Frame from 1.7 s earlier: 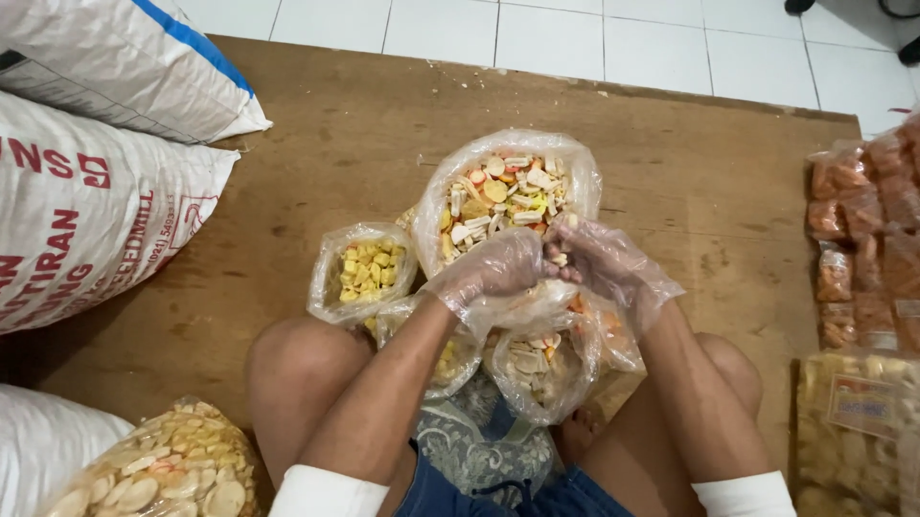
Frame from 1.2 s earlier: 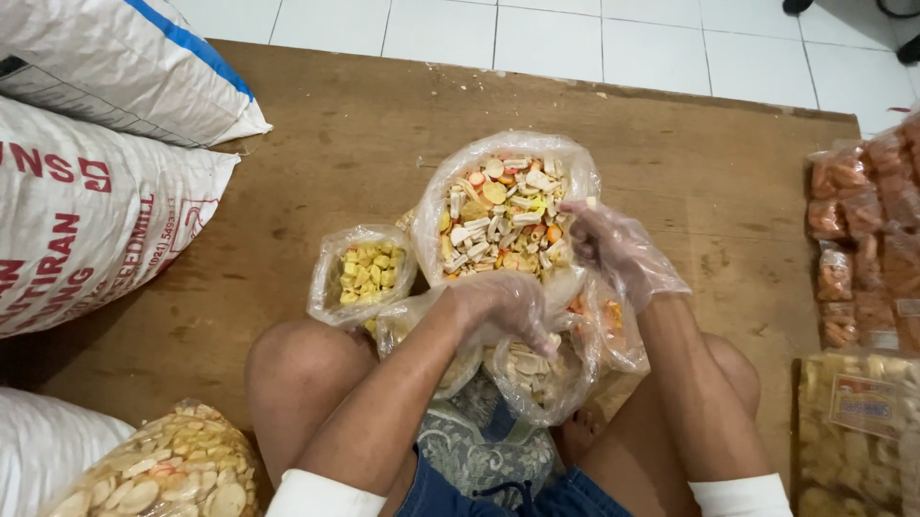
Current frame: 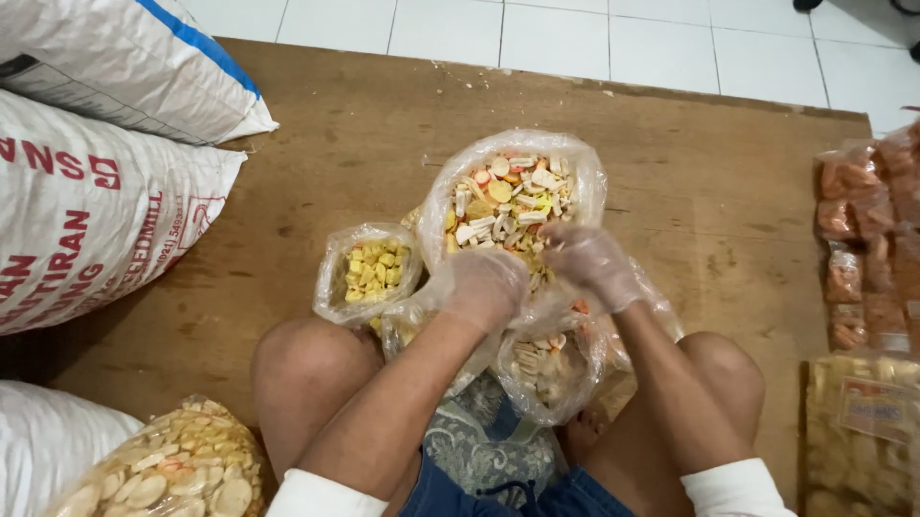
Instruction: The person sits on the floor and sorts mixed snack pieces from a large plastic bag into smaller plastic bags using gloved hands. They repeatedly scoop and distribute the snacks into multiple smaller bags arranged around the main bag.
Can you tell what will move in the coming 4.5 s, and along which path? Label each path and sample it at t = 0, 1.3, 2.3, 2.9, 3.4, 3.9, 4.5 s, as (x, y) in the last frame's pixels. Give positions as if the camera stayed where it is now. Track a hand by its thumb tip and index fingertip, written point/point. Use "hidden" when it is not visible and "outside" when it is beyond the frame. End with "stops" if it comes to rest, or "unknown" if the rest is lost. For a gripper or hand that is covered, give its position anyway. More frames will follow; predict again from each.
left hand: (507, 295)/(498, 290) (471, 284)/(473, 295) (467, 279)/(470, 286) (548, 352)/(535, 334) (477, 297)/(479, 300) (495, 275)/(500, 287) (498, 296)/(501, 302)
right hand: (536, 264)/(528, 240) (535, 271)/(539, 284) (516, 281)/(529, 275) (519, 297)/(517, 288) (516, 299)/(519, 304) (508, 291)/(512, 289) (550, 275)/(535, 252)

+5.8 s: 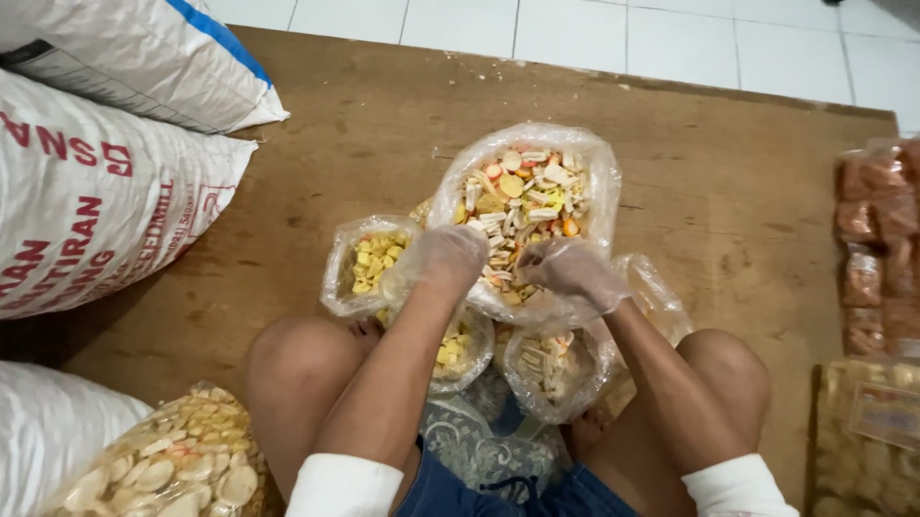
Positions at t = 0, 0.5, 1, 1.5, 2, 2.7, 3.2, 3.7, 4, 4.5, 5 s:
left hand: (460, 251)/(458, 251) (492, 273)/(486, 270) (493, 262)/(485, 268) (492, 265)/(487, 273) (544, 350)/(542, 333) (462, 249)/(460, 252) (469, 255)/(467, 270) (476, 253)/(475, 267) (519, 336)/(512, 342) (520, 369)/(505, 362) (519, 359)/(510, 366)
right hand: (515, 288)/(516, 281) (573, 299)/(564, 288) (567, 264)/(553, 244) (562, 243)/(563, 244) (563, 261)/(555, 250) (555, 278)/(556, 277) (557, 273)/(555, 271) (553, 325)/(545, 304) (568, 359)/(566, 348) (577, 384)/(577, 376) (609, 394)/(623, 388)

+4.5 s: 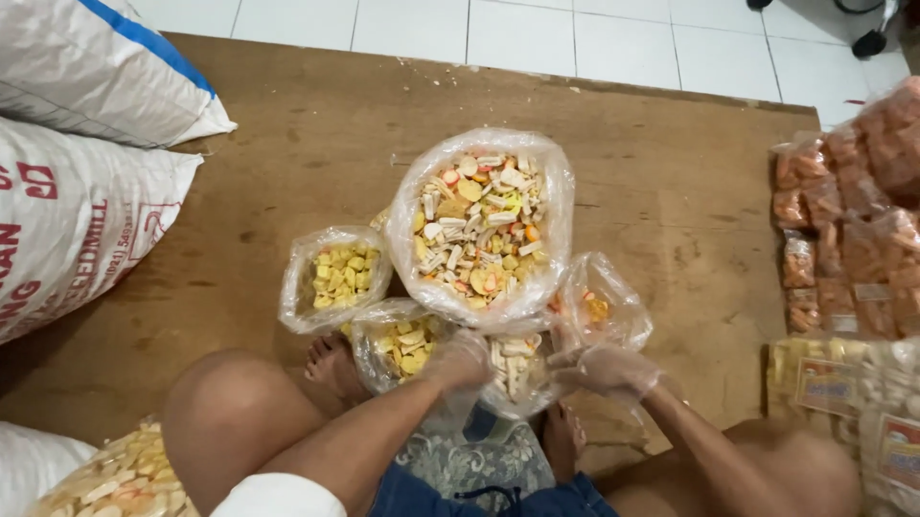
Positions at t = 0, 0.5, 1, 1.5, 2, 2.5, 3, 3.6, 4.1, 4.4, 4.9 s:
round yellow cracker: hidden hidden hidden hidden hidden (478, 270) (469, 263) (408, 351) hidden hidden hidden
left hand: (490, 368)/(474, 363) (486, 358)/(478, 366) (477, 343)/(465, 347) (441, 295)/(433, 301) (421, 277)/(422, 295) (424, 276)/(421, 294) (433, 278)/(428, 278) (386, 305)/(388, 312) (411, 288)/(412, 294) (449, 254)/(443, 266) (419, 298)/(417, 304)
right hand: (544, 379)/(544, 371) (575, 386)/(588, 379) (567, 348)/(561, 336) (508, 288)/(507, 289) (489, 264)/(497, 285) (486, 273)/(492, 273) (470, 273)/(473, 265) (444, 290)/(441, 269) (445, 249)/(454, 242) (491, 261)/(482, 260) (485, 275)/(485, 275)

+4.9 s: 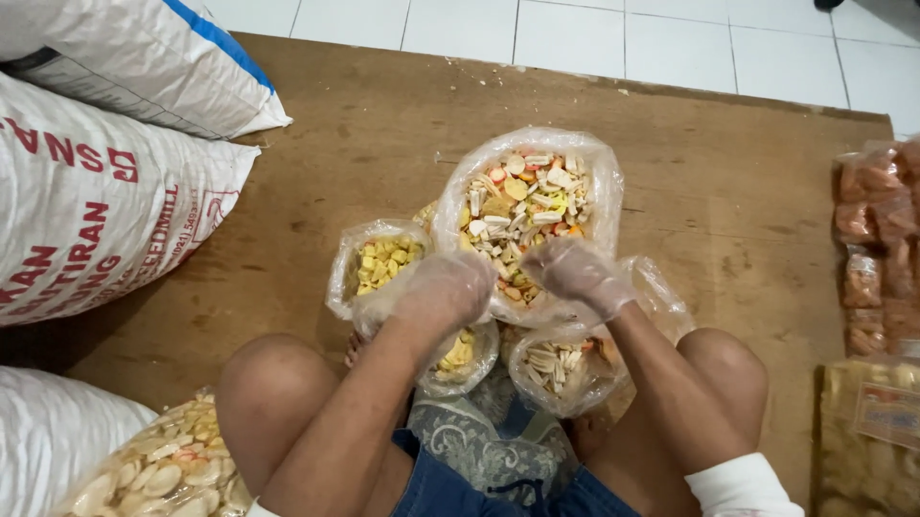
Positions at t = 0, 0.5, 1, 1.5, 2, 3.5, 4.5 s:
left hand: (465, 297)/(462, 303) (449, 284)/(452, 301) (473, 259)/(471, 273) (455, 283)/(453, 292) (455, 290)/(457, 303) (423, 273)/(415, 275) (429, 266)/(424, 278)
right hand: (529, 279)/(529, 278) (545, 278)/(543, 281) (509, 267)/(509, 255) (514, 239)/(515, 235) (537, 272)/(540, 284) (534, 237)/(532, 223) (555, 259)/(562, 265)

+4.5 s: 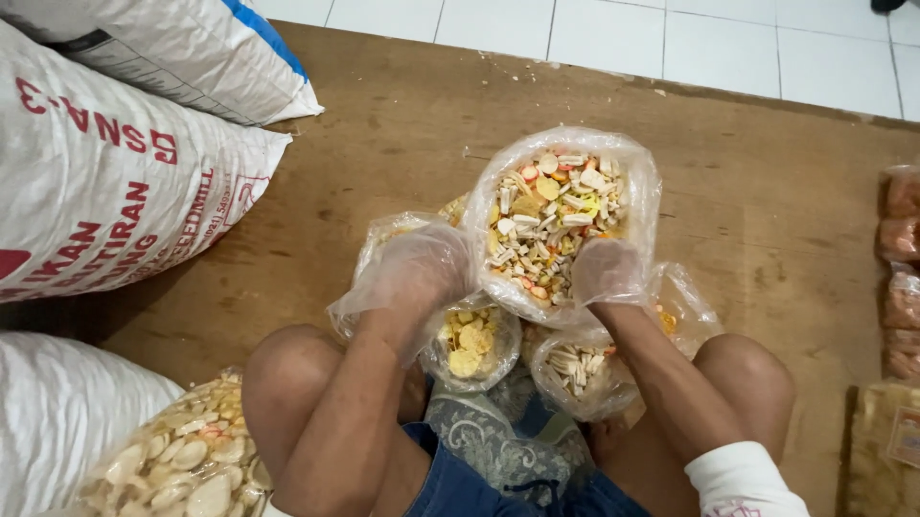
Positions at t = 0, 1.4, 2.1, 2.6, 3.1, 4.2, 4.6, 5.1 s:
left hand: (460, 263)/(453, 275) (449, 276)/(427, 265) (457, 256)/(456, 273) (485, 233)/(480, 241) (418, 279)/(409, 273) (449, 253)/(451, 271) (456, 259)/(456, 276) (459, 258)/(459, 270)
right hand: (585, 262)/(590, 269) (514, 261)/(507, 234) (510, 254)/(520, 242) (544, 252)/(535, 261) (510, 268)/(514, 270) (513, 256)/(504, 241) (507, 245)/(518, 274) (525, 262)/(534, 272)

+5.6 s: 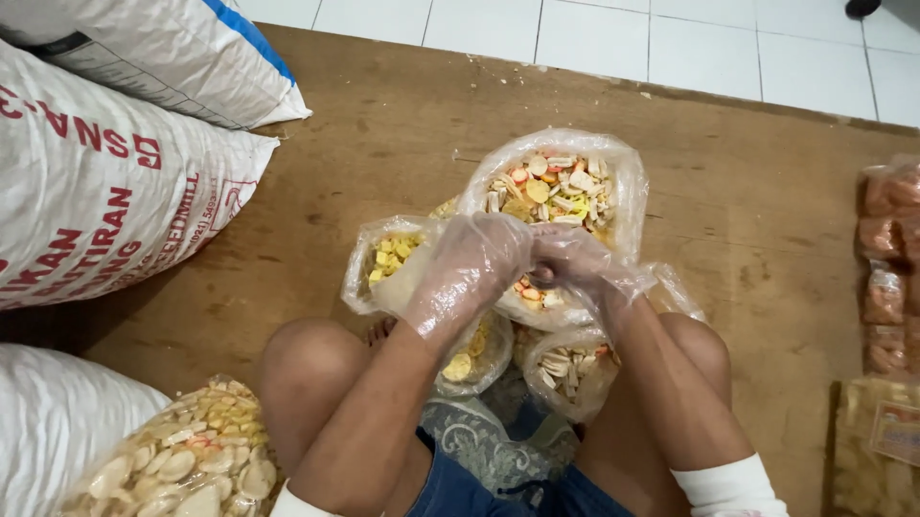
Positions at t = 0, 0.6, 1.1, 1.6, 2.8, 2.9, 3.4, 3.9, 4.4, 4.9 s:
left hand: (518, 257)/(515, 275) (473, 275)/(471, 290) (465, 267)/(470, 284) (491, 266)/(489, 283) (478, 288)/(472, 302) (476, 283)/(476, 300) (471, 276)/(472, 300) (478, 270)/(474, 281) (471, 280)/(469, 298) (468, 275)/(470, 293)
right hand: (524, 248)/(525, 252) (514, 298)/(511, 290) (517, 282)/(521, 284) (513, 268)/(519, 277) (507, 284)/(513, 288) (499, 281)/(507, 286) (497, 277)/(510, 284) (527, 261)/(515, 268) (553, 234)/(551, 238) (574, 282)/(577, 285)

